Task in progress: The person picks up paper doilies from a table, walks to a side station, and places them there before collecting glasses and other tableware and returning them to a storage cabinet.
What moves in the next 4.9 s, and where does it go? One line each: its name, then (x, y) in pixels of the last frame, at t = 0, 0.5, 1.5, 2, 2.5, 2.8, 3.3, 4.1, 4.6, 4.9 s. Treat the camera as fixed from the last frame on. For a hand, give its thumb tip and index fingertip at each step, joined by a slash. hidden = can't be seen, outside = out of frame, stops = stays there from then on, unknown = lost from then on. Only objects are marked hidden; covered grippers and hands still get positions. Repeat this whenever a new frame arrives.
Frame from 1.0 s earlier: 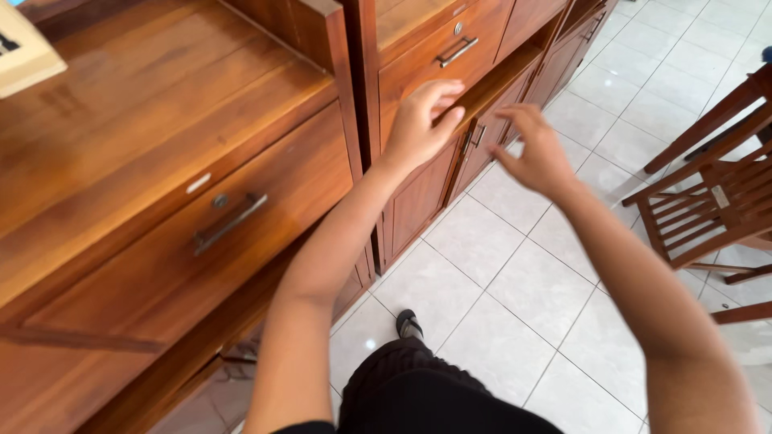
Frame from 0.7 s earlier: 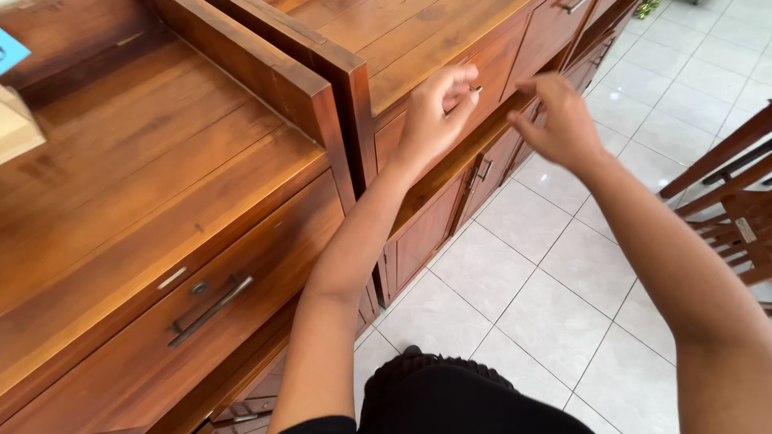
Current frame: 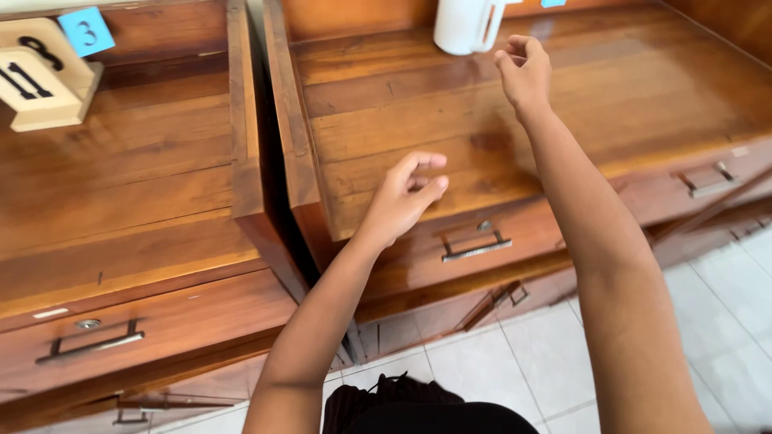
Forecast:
white ceramic teapot: (466, 22) (468, 9) hidden hidden outside outside outside outside outside outside
left hand: (445, 182)/(444, 163) (424, 164)/(429, 157) (404, 251)/(410, 221) outside outside outside outside outside outside outside
right hand: (498, 56)/(508, 43) outside unknown

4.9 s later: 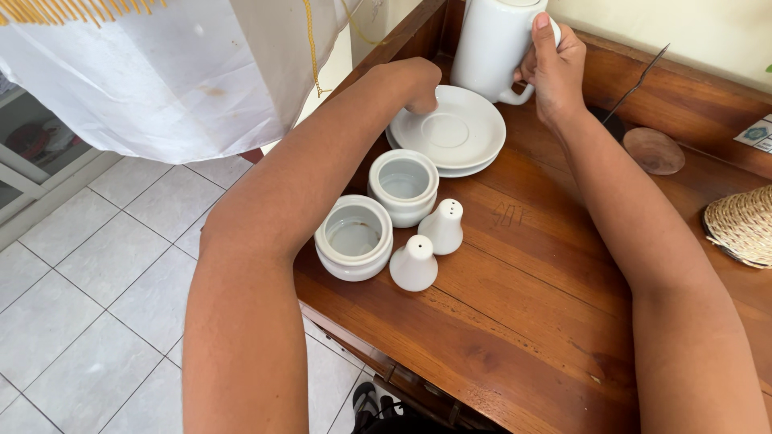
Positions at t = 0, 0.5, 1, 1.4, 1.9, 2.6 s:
left hand: (420, 104)/(413, 107) (414, 99)/(412, 103) (412, 100)/(414, 103) (408, 102)/(404, 101) (367, 138)/(371, 110) outside
right hand: (543, 16)/(532, 48) (538, 28)/(524, 51) (520, 68)/(531, 76) (494, 144)/(510, 133) (482, 169)/(498, 170) outside

